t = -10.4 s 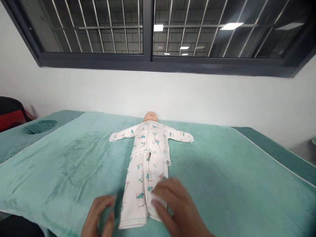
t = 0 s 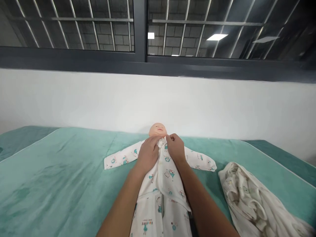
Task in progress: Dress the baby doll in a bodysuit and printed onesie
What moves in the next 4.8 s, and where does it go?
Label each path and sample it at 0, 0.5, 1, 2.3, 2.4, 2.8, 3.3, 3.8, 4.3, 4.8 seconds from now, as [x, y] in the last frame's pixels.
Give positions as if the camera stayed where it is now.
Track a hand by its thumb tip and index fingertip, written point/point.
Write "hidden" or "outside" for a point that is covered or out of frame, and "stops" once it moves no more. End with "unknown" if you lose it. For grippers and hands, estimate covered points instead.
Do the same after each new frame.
white baby shirt with teal print: [160, 165] [162, 167] [163, 169] [160, 161] [160, 161] [161, 161] [162, 163] [162, 164] [170, 167] [181, 163]
left hand: [156, 146]/[163, 138] [159, 152]/[162, 149] [159, 152]/[163, 150] [156, 167]/[163, 165] [155, 167]/[163, 165] [158, 165]/[162, 164] [157, 165]/[163, 165] [155, 165]/[162, 167] [163, 164]/[160, 162] [116, 155]/[116, 157]
right hand: [168, 136]/[169, 142] [162, 152]/[167, 158] [166, 153]/[169, 159] [161, 170]/[168, 178] [161, 170]/[167, 178] [162, 172]/[163, 175] [169, 174]/[172, 179] [167, 168]/[166, 173] [190, 158]/[191, 162] [229, 156]/[227, 157]

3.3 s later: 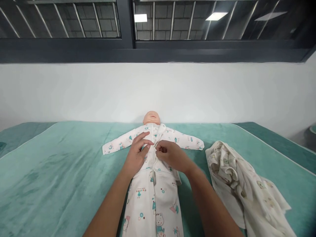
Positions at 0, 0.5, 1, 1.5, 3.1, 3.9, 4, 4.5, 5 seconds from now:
baby doll: [153, 157] [153, 157] [153, 157] [153, 157] [152, 152] [156, 150] [153, 149] [156, 148] [157, 150]
white baby shirt with teal print: [154, 144] [154, 145] [160, 146] [170, 143] [132, 148] [132, 153] [131, 154] [180, 150] [182, 150]
left hand: [149, 145]/[154, 145] [147, 146]/[154, 147] [154, 145]/[151, 143] [112, 140]/[113, 142] [128, 132]/[129, 132] [128, 136]/[132, 132] [126, 137]/[129, 135] [128, 139]/[130, 136] [174, 136]/[172, 135]
right hand: [159, 152]/[161, 155] [157, 147]/[157, 151] [177, 137]/[178, 141] [213, 134]/[211, 135] [130, 137]/[131, 134] [138, 129]/[136, 126] [146, 124]/[143, 124] [183, 134]/[178, 129] [184, 133]/[180, 132]

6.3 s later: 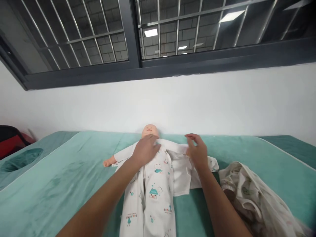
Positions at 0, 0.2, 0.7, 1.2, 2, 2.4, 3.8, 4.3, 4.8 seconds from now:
white baby shirt with teal print: [182, 170] [180, 176] stops
white baby pants with teal print: [151, 194] [149, 190] [150, 194] [153, 229] [150, 236] outside [132, 199] [119, 212] [114, 225]
left hand: [160, 145]/[160, 140] [137, 150]/[137, 146] [139, 153]/[132, 161] [131, 180]/[123, 183] outside outside unknown
right hand: [187, 139]/[185, 136] [158, 151]/[159, 146] [165, 148]/[170, 157] [163, 174]/[167, 177] outside outside [57, 194]/[92, 185] [152, 150]/[157, 144] [151, 139]/[155, 139]

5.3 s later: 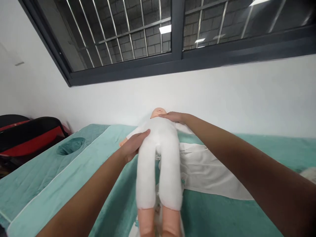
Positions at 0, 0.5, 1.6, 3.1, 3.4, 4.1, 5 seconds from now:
baby doll: [159, 140] [128, 144] [130, 153] stops
white baby pants with teal print: [158, 217] [158, 217] [188, 181] hidden hidden hidden hidden
cream printed onesie: [309, 175] [309, 175] [309, 175] [309, 175] [309, 175] outside [273, 203]
left hand: [150, 131]/[154, 135] [121, 139]/[126, 144] [213, 191]/[205, 176] unknown
right hand: [160, 116]/[162, 119] [134, 127]/[133, 126] outside/[216, 190] outside outside/[275, 234] outside unknown

